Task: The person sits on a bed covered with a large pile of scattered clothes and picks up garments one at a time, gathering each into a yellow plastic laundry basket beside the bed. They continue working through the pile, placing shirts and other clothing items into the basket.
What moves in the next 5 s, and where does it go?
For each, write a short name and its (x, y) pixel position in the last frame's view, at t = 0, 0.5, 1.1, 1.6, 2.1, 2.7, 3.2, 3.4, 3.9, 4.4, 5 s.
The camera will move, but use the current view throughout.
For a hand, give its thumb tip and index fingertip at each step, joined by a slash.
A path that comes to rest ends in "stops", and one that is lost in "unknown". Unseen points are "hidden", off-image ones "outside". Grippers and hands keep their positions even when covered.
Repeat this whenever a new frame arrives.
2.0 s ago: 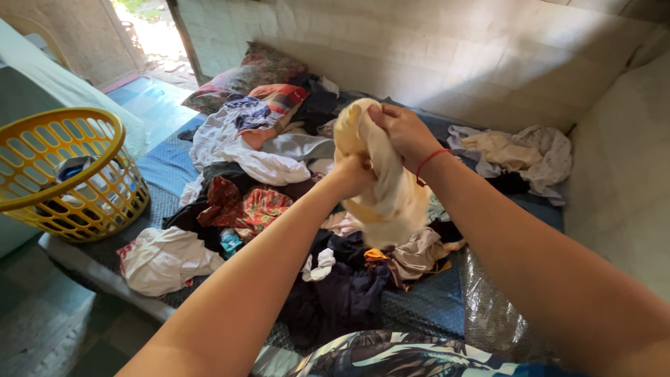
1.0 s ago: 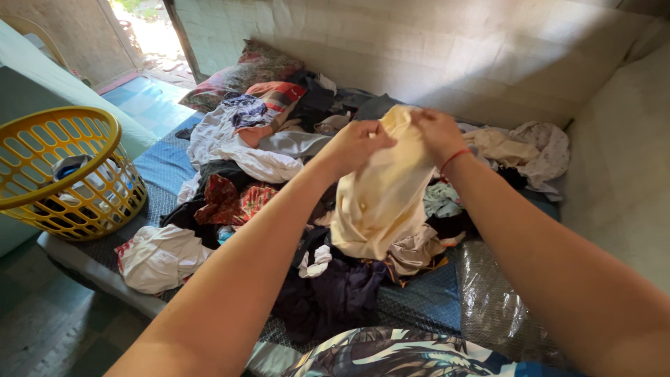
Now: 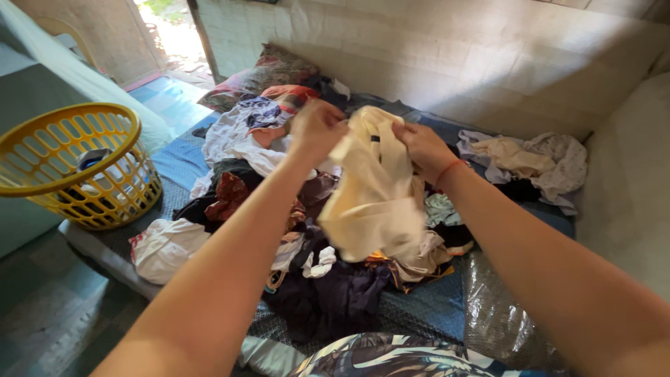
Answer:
cream yellow garment: (374, 188) (390, 207) (354, 213) (344, 205) (327, 171) (281, 155) (237, 137) (204, 138) (175, 133) (125, 123) (102, 206)
left hand: (346, 129)/(337, 116) (397, 181)/(397, 172) (366, 122)/(371, 131) (311, 115)/(308, 119) (324, 205)/(306, 177) (233, 138)/(245, 124) (184, 133)/(209, 161) (172, 121)/(190, 123) (131, 125)/(147, 131) (6, 120)/(24, 131) (4, 115)/(21, 126)
right hand: (395, 125)/(383, 133) (398, 105)/(385, 116) (390, 151)/(378, 147) (373, 185)/(390, 177) (324, 90)/(300, 103) (276, 141)/(254, 146) (228, 117)/(227, 119) (208, 127)/(216, 133) (144, 128)/(147, 123) (88, 117)/(95, 110) (76, 149)/(85, 114)

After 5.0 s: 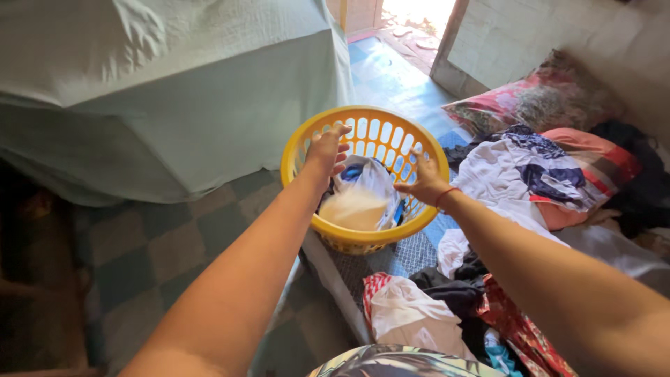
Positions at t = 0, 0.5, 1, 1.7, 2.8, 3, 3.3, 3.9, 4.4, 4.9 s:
red floral dress: (518, 327) (518, 327) (518, 327) (518, 327) (557, 344) (559, 347) (612, 353) outside outside outside
left hand: (344, 128)/(342, 135) (425, 134)/(423, 141) (554, 255)/(553, 258) (661, 341)/(649, 342) (526, 327)/(525, 289) (531, 338)/(527, 297) (566, 345)/(556, 300) outside outside outside
right hand: (386, 185)/(407, 140) (454, 195)/(456, 184) (554, 331)/(551, 322) outside outside (601, 357)/(609, 362) outside outside outside outside

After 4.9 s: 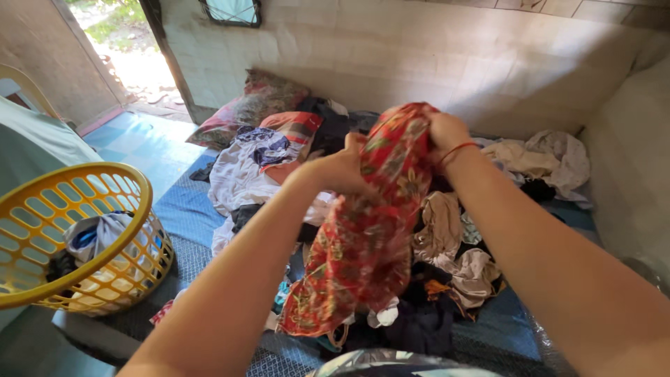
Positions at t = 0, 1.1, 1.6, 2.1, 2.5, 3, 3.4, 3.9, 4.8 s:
red floral dress: (366, 225) (369, 243) (367, 242) (385, 220) (377, 232) (384, 228) (354, 241) (361, 226) (383, 224)
left hand: (373, 190)/(357, 138) (395, 132)/(383, 124) (375, 131)/(371, 126) (323, 140)/(325, 134) (343, 92)/(339, 93) (368, 169)/(368, 168) (368, 134)/(363, 137) (332, 104)/(317, 85) (355, 120)/(353, 121)
right hand: (422, 100)/(411, 105) (418, 121)/(403, 126) (415, 125)/(398, 131) (476, 121)/(462, 128) (433, 157)/(429, 161) (436, 92)/(427, 101) (375, 159)/(382, 161) (417, 139)/(407, 138) (441, 148)/(444, 154)

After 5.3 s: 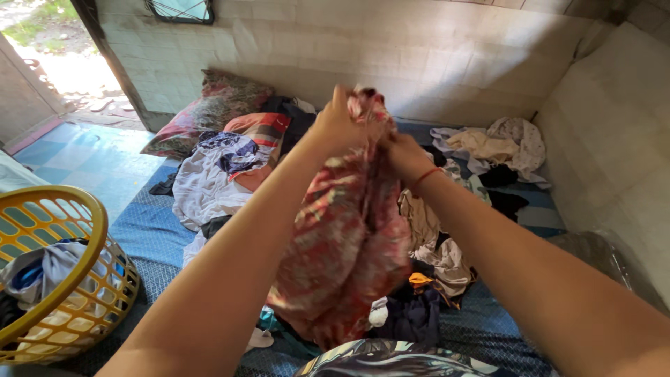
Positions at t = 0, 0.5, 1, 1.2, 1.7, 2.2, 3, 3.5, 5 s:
red floral dress: (345, 230) (373, 244) (361, 239) (354, 239) (363, 235) (363, 226) (359, 234) (347, 245) (348, 248)
left hand: (373, 121)/(355, 100) (359, 148)/(356, 137) (353, 113)/(355, 122) (363, 103)/(364, 111) (347, 123)/(346, 117) (317, 86)/(325, 88) (359, 173)/(362, 170) (350, 112)/(357, 120) (344, 138)/(349, 145)
right hand: (375, 135)/(367, 142) (391, 112)/(377, 122) (406, 140)/(417, 134) (377, 152)/(377, 145) (406, 116)/(391, 130) (415, 127)/(416, 129) (394, 84)/(374, 91) (384, 118)/(379, 120) (358, 175)/(362, 150)

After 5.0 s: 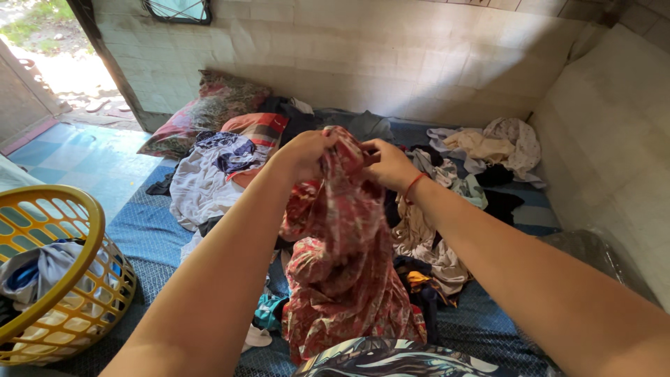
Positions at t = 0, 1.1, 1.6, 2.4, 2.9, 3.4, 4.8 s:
red floral dress: (345, 246) (353, 239) (341, 244) (350, 244) (332, 253) (332, 256) (335, 243)
left hand: (340, 137)/(345, 143) (333, 118)/(340, 127) (324, 110)/(325, 125) (331, 130)/(332, 127) (343, 120)/(338, 117) (316, 148)/(314, 147) (332, 134)/(333, 135)
right hand: (355, 174)/(358, 148) (387, 129)/(386, 130) (380, 138)/(369, 142) (381, 128)/(374, 137) (355, 123)/(345, 142) (359, 139)/(347, 149) (350, 120)/(347, 125)

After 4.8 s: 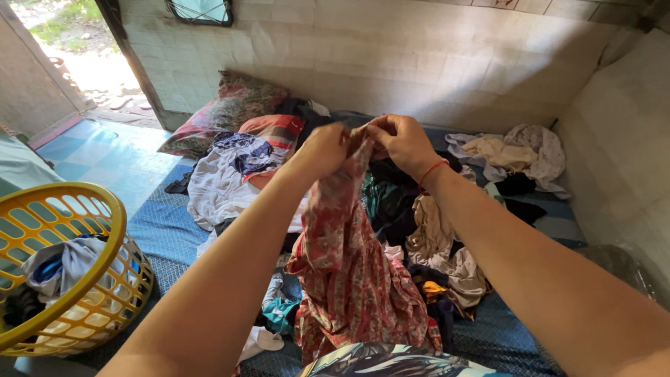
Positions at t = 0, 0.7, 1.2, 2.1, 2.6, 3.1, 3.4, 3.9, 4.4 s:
red floral dress: (351, 251) (342, 255) (350, 238) (348, 236) (355, 216) (324, 206) (330, 217) (322, 221) (317, 227)
left hand: (351, 142)/(352, 143) (356, 119)/(351, 131) (326, 124)/(327, 120) (324, 103)/(336, 109) (348, 165)/(347, 139) (331, 95)/(323, 88) (354, 162)/(348, 164) (320, 93)/(312, 100) (309, 63)/(311, 80)
right hand: (371, 128)/(367, 132) (331, 164)/(327, 165) (373, 158)/(367, 156) (375, 136)/(368, 138) (384, 68)/(369, 90) (421, 52)/(392, 69) (373, 74)/(357, 84) (390, 101)/(391, 110) (337, 150)/(337, 152)

